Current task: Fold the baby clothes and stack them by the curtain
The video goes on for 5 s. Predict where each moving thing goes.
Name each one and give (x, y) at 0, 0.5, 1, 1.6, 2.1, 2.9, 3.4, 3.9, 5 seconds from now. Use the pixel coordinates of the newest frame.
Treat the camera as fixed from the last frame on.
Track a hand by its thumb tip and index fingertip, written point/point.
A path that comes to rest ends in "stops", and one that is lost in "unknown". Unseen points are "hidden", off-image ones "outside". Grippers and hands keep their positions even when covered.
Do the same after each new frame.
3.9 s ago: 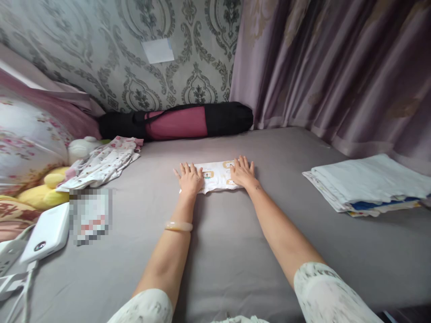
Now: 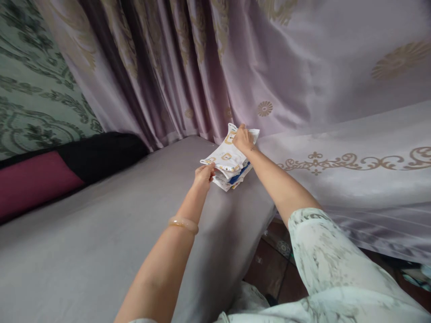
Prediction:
left hand: (218, 161)/(213, 167) (216, 169)/(213, 174) (217, 169)/(215, 175) (216, 171)/(215, 176) (202, 178)/(200, 180) (147, 202)/(145, 200) (147, 202)/(145, 200) (146, 203)/(145, 201) (143, 205)/(148, 199)

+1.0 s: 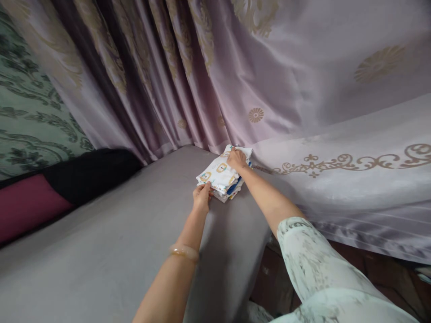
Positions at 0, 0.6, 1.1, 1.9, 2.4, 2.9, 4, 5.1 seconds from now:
left hand: (212, 180)/(210, 186) (211, 182)/(210, 187) (197, 191)/(195, 193) (140, 222)/(138, 219) (139, 222)/(138, 219) (139, 223)/(138, 221) (135, 225)/(141, 218) unknown
right hand: (231, 157)/(232, 151) (229, 156)/(231, 154) (221, 156)/(222, 156) (222, 151)/(223, 150) (218, 153)/(220, 151) (207, 172)/(207, 165) (134, 224)/(133, 221) (100, 251)/(105, 241)

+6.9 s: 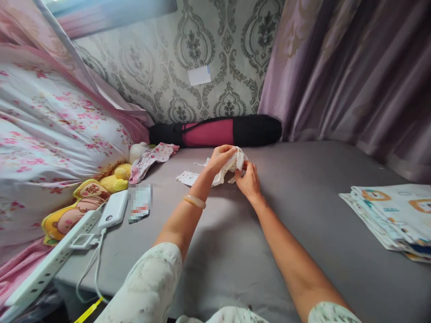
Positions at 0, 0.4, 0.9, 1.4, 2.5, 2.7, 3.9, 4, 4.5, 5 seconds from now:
white long-sleeved baby shirt with cartoon print: (226, 168) (246, 171) (254, 183) (252, 185) (247, 184) (247, 185) (246, 185) (247, 184) (245, 179) (243, 185)
left hand: (238, 148)/(237, 151) (246, 166)/(247, 160) (251, 175)/(254, 169) (256, 172)/(256, 175) (234, 185)/(235, 181) (235, 189)/(236, 185) (230, 178)/(228, 180) (229, 174)/(226, 177) (222, 162)/(219, 164) (213, 148)/(211, 148)
right hand: (237, 170)/(241, 162) (271, 162)/(265, 159) (278, 176)/(280, 180) (268, 172)/(263, 168) (266, 172)/(265, 173) (266, 172)/(265, 174) (264, 178)/(264, 179) (264, 177)/(264, 179) (266, 163)/(263, 164) (278, 150)/(275, 149)

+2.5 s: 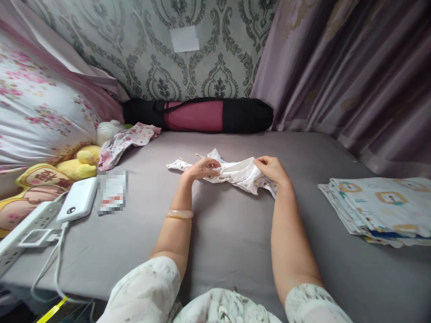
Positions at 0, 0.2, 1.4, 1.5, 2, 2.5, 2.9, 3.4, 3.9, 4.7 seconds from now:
white long-sleeved baby shirt with cartoon print: (234, 173) (234, 174) (233, 174) (234, 173) (233, 168) (230, 175) (229, 165) (230, 151) (232, 156) (239, 180)
left hand: (220, 175)/(221, 170) (221, 179)/(222, 173) (217, 167)/(215, 168) (216, 163)/(213, 165) (208, 149)/(205, 152) (197, 132)/(194, 132) (196, 121)/(194, 122) (198, 113)/(194, 114) (205, 111)/(202, 112) (216, 139)/(214, 139)
right hand: (254, 161)/(253, 163) (254, 161)/(253, 163) (252, 167)/(251, 169) (252, 167)/(252, 168) (256, 153)/(252, 153) (273, 139)/(269, 138) (276, 127)/(274, 129) (270, 120)/(272, 125) (271, 120)/(271, 124) (269, 142)/(265, 141)

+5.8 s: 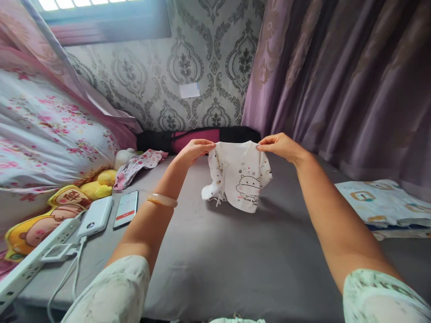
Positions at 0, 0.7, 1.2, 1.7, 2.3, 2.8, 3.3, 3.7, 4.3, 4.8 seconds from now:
white long-sleeved baby shirt with cartoon print: (237, 176) (236, 168) (234, 176) (229, 208) (228, 207) (227, 198) (226, 195) (226, 195) (225, 192) (224, 191)
left hand: (216, 147)/(215, 147) (216, 142)/(214, 145) (208, 149)/(208, 150) (207, 172)/(205, 176) (210, 178)/(209, 180) (210, 172)/(209, 174) (211, 172)/(210, 173) (211, 169)/(210, 170) (214, 172)/(213, 170) (245, 208)/(245, 205)
right hand: (255, 148)/(256, 148) (257, 143)/(256, 147) (262, 146)/(261, 151) (248, 170)/(250, 176) (243, 180)/(244, 182) (239, 174)/(241, 176) (237, 171)/(238, 173) (235, 169)/(236, 171) (256, 171)/(255, 175) (268, 198)/(273, 201)

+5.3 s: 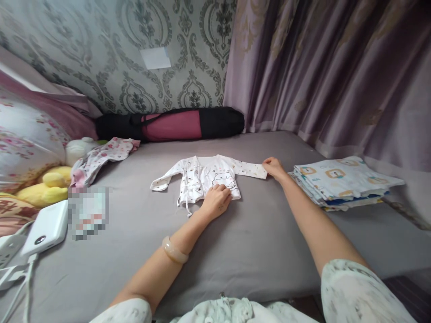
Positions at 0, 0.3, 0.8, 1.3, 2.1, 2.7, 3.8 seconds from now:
left hand: (231, 197)/(230, 197) (230, 196)/(230, 198) (230, 194)/(229, 195) (157, 178)/(151, 179) (143, 176)/(149, 176) (149, 171)/(148, 172) (202, 197)/(196, 190)
right hand: (264, 164)/(262, 164) (264, 161)/(262, 160) (264, 165)/(264, 163) (239, 156)/(239, 155) (196, 174)/(195, 172) (197, 174)/(193, 170) (207, 195)/(207, 189)

